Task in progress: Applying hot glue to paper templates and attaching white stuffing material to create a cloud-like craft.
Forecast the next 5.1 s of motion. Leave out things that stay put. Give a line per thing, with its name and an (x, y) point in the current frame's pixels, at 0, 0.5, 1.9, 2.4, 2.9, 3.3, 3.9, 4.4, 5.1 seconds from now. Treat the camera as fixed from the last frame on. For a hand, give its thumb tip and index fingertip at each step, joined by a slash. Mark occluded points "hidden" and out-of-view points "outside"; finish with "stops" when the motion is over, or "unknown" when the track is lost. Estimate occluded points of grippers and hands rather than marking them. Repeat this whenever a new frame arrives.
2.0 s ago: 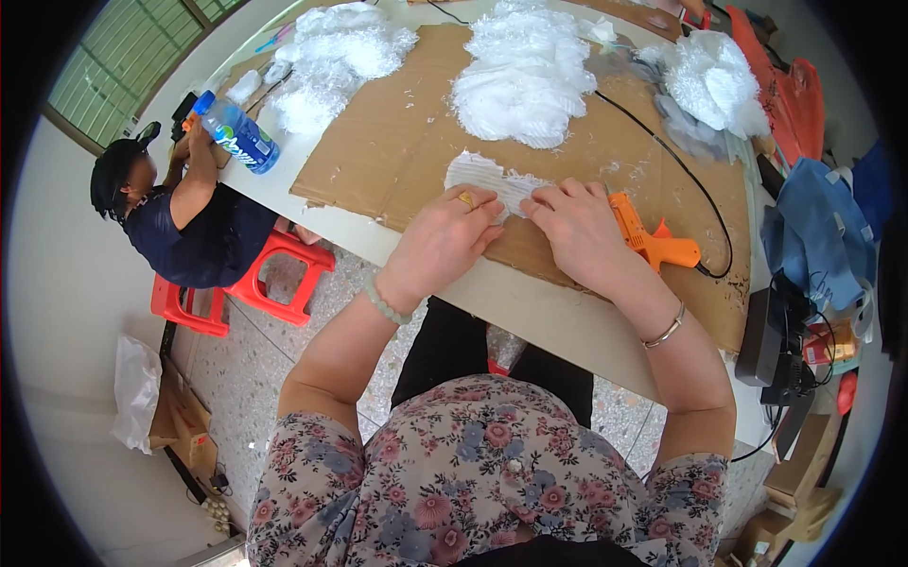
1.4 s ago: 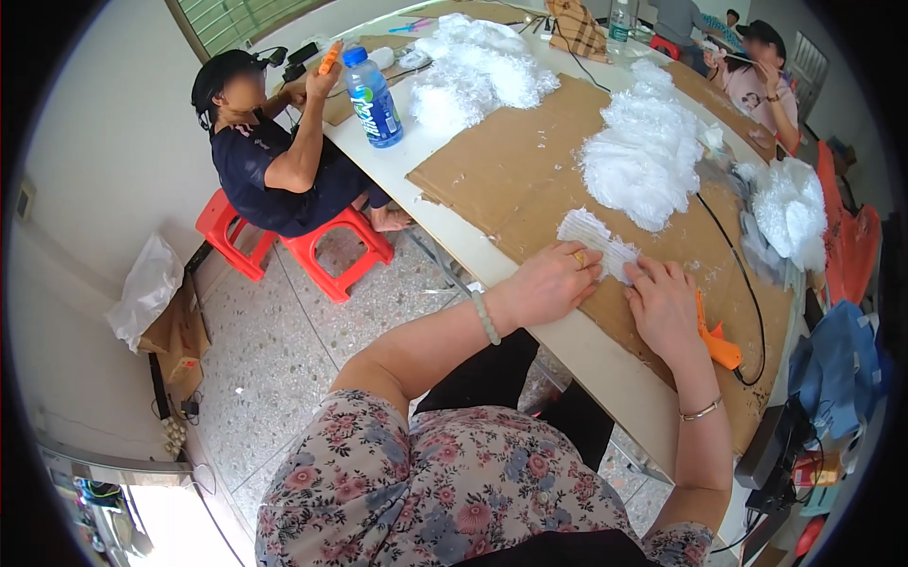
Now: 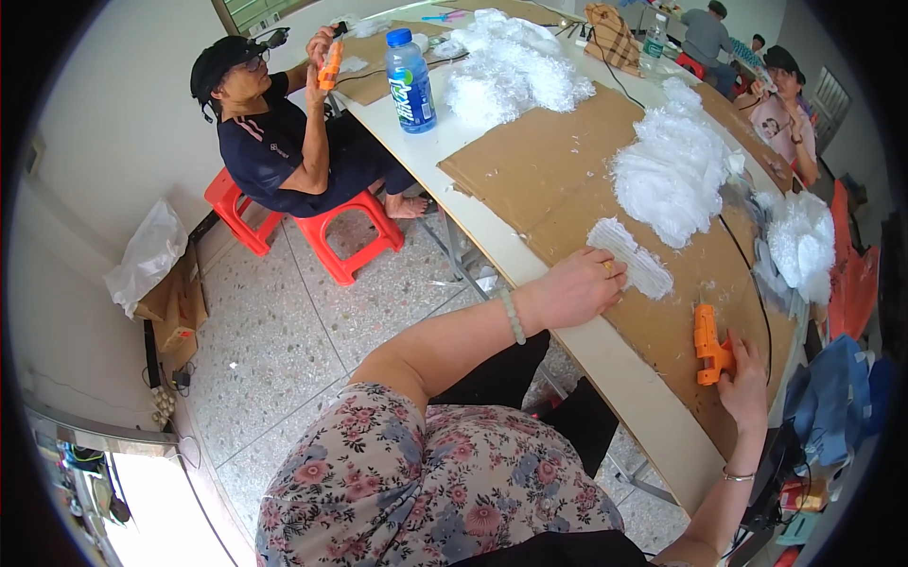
orange hot glue gun: (711, 350) (754, 315) (712, 263) (707, 264) (726, 259) (716, 259) (704, 259) (701, 260) (740, 275)
left hand: (614, 298)/(623, 279) (610, 295)/(627, 278) (602, 280)/(622, 271) (605, 284)/(620, 270) (606, 284)/(623, 270) (605, 284)/(623, 270) (602, 276)/(615, 265) (598, 297)/(605, 282) (610, 304)/(619, 276)
right hand: (732, 375)/(734, 332) (739, 358)/(738, 328) (693, 279)/(678, 260) (690, 280)/(675, 263) (713, 272)/(699, 255) (703, 271)/(690, 257) (690, 271)/(674, 260) (685, 271)/(667, 261) (727, 295)/(712, 281)

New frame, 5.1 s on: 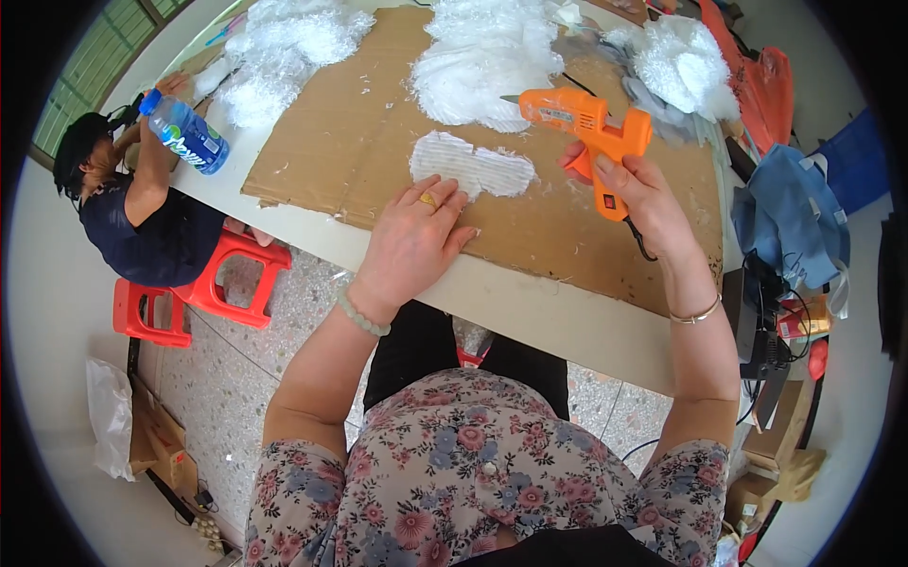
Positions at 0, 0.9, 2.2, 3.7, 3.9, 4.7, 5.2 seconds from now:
orange hot glue gun: (596, 130) (593, 165) (544, 139) (523, 133) (526, 134) (530, 134) (514, 130)
right hand: (599, 157)/(575, 148) (592, 195)/(597, 199) (546, 166)/(563, 184) (530, 158)/(553, 171) (539, 162)/(559, 174) (539, 160)/(557, 173) (520, 155)/(549, 167)

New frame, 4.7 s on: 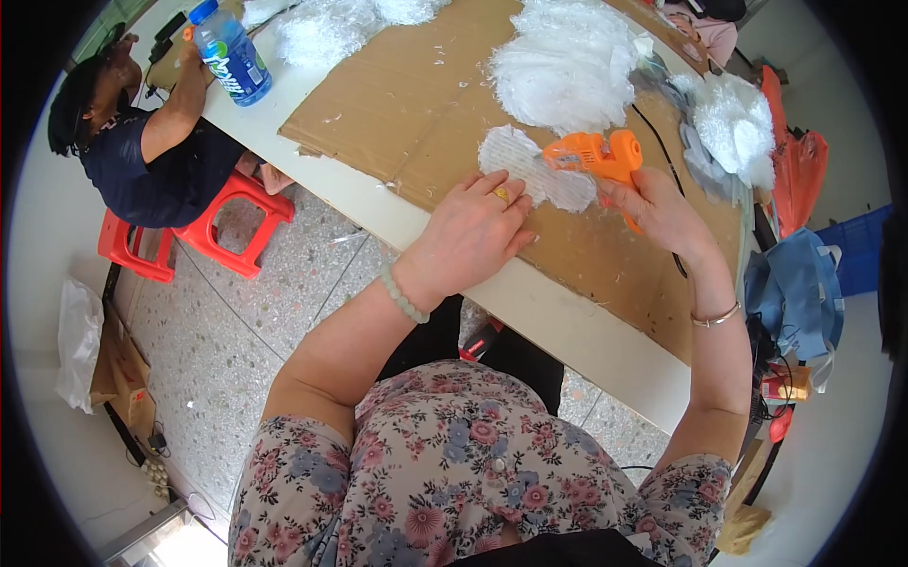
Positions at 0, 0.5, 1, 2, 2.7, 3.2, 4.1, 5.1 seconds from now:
orange hot glue gun: (602, 157) (589, 148) (575, 140) (586, 124) (596, 128) (597, 148) (523, 160) (515, 150)
right hand: (606, 185)/(614, 200) (591, 175)/(609, 192) (576, 164)/(593, 181) (579, 147)/(574, 144) (583, 157)/(574, 154) (594, 172)/(587, 157) (554, 176)/(556, 147) (553, 163)/(555, 153)

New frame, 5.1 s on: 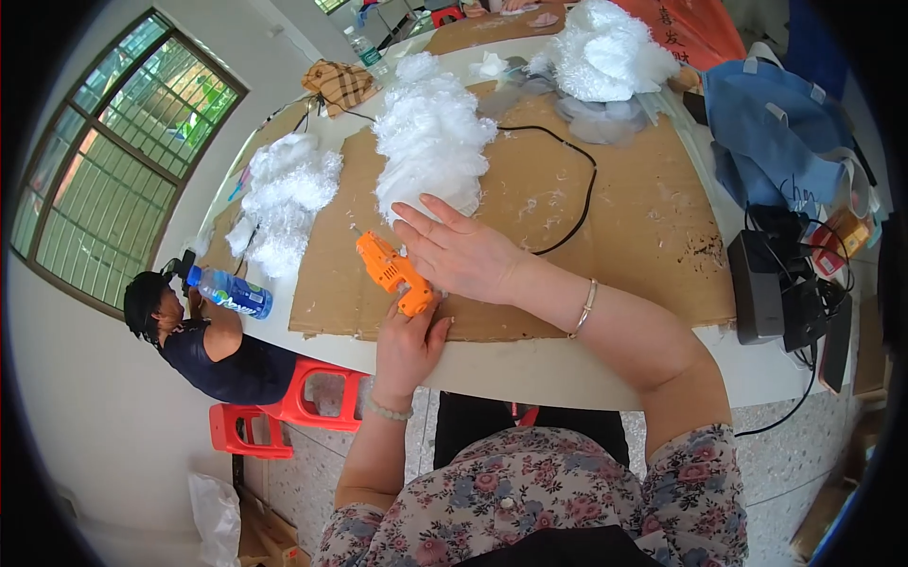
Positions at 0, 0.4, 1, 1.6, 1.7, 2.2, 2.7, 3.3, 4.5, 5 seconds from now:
orange hot glue gun: (396, 272) (402, 271) (430, 199) (416, 213) (415, 212) (412, 206) (412, 223) (403, 200) (437, 223) (453, 185)
right hand: (431, 258)/(429, 250) (438, 257)/(433, 247) (433, 229)/(432, 219) (419, 237)/(426, 221) (418, 236)/(422, 223) (416, 229)/(419, 213) (419, 245)/(418, 230) (407, 229)/(413, 218) (444, 242)/(441, 229) (456, 207)/(454, 201)

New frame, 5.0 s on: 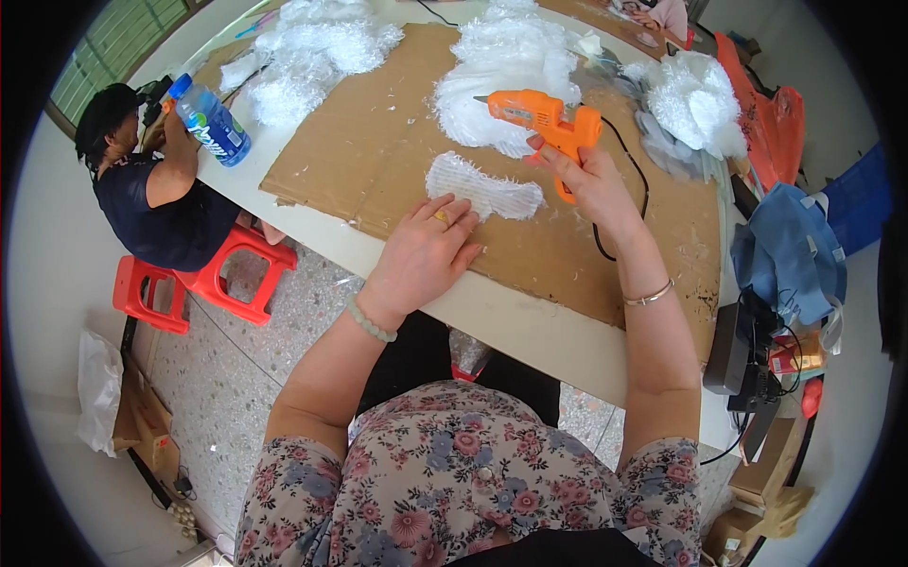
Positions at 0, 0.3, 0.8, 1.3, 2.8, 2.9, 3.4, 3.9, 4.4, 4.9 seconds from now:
orange hot glue gun: (553, 123) (527, 139) (543, 132) (503, 168) (560, 114) (553, 112) (488, 119) (507, 118) (521, 127) (528, 128)
left hand: (475, 248)/(473, 218) (473, 247)/(472, 217) (475, 248)/(473, 218) (481, 248)/(476, 219) (471, 243)/(472, 213) (465, 239)/(467, 210) (500, 200)/(510, 176) (518, 184)/(528, 169) (524, 192)/(542, 167) (526, 196)/(545, 171)
right hand: (550, 144)/(538, 137) (529, 164)/(521, 155) (536, 163)/(531, 156) (511, 197)/(515, 182) (540, 139)/(529, 136) (536, 139)/(525, 135) (482, 171)/(493, 128) (698, 189)/(700, 189) (723, 230)/(725, 227) (721, 236)/(724, 234)

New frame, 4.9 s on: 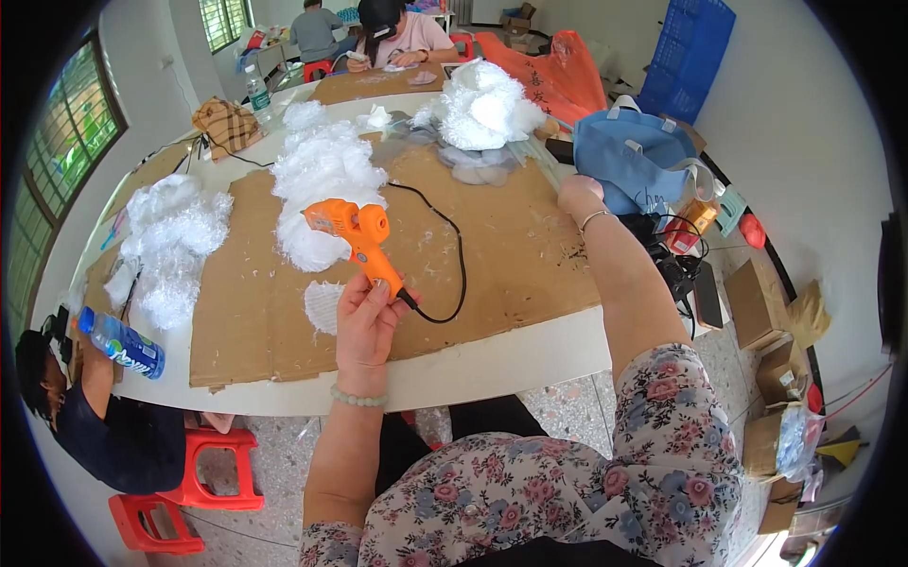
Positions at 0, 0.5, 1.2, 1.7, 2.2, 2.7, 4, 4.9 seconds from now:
orange hot glue gun: (355, 232) (359, 226) (379, 228) (381, 228) (397, 222) (409, 229) (413, 244) (393, 230)
translucent glue stick: (549, 170) (575, 164) (486, 249) (494, 249) (523, 262) (500, 270) (483, 270) (474, 254)
left hand: (381, 284)/(386, 256) (380, 278)/(389, 259) (390, 287)/(400, 264) (393, 287)/(402, 265) (410, 288)/(408, 264) (421, 295)/(417, 265) (418, 293)/(415, 264) (401, 278)/(403, 253)
right hand: (568, 196)/(570, 191) (621, 193)/(614, 187) (576, 278)/(565, 264) (580, 282)/(569, 267) (585, 306)/(581, 314) (548, 298)/(540, 287) (500, 275)/(496, 292) (485, 313)/(474, 283)

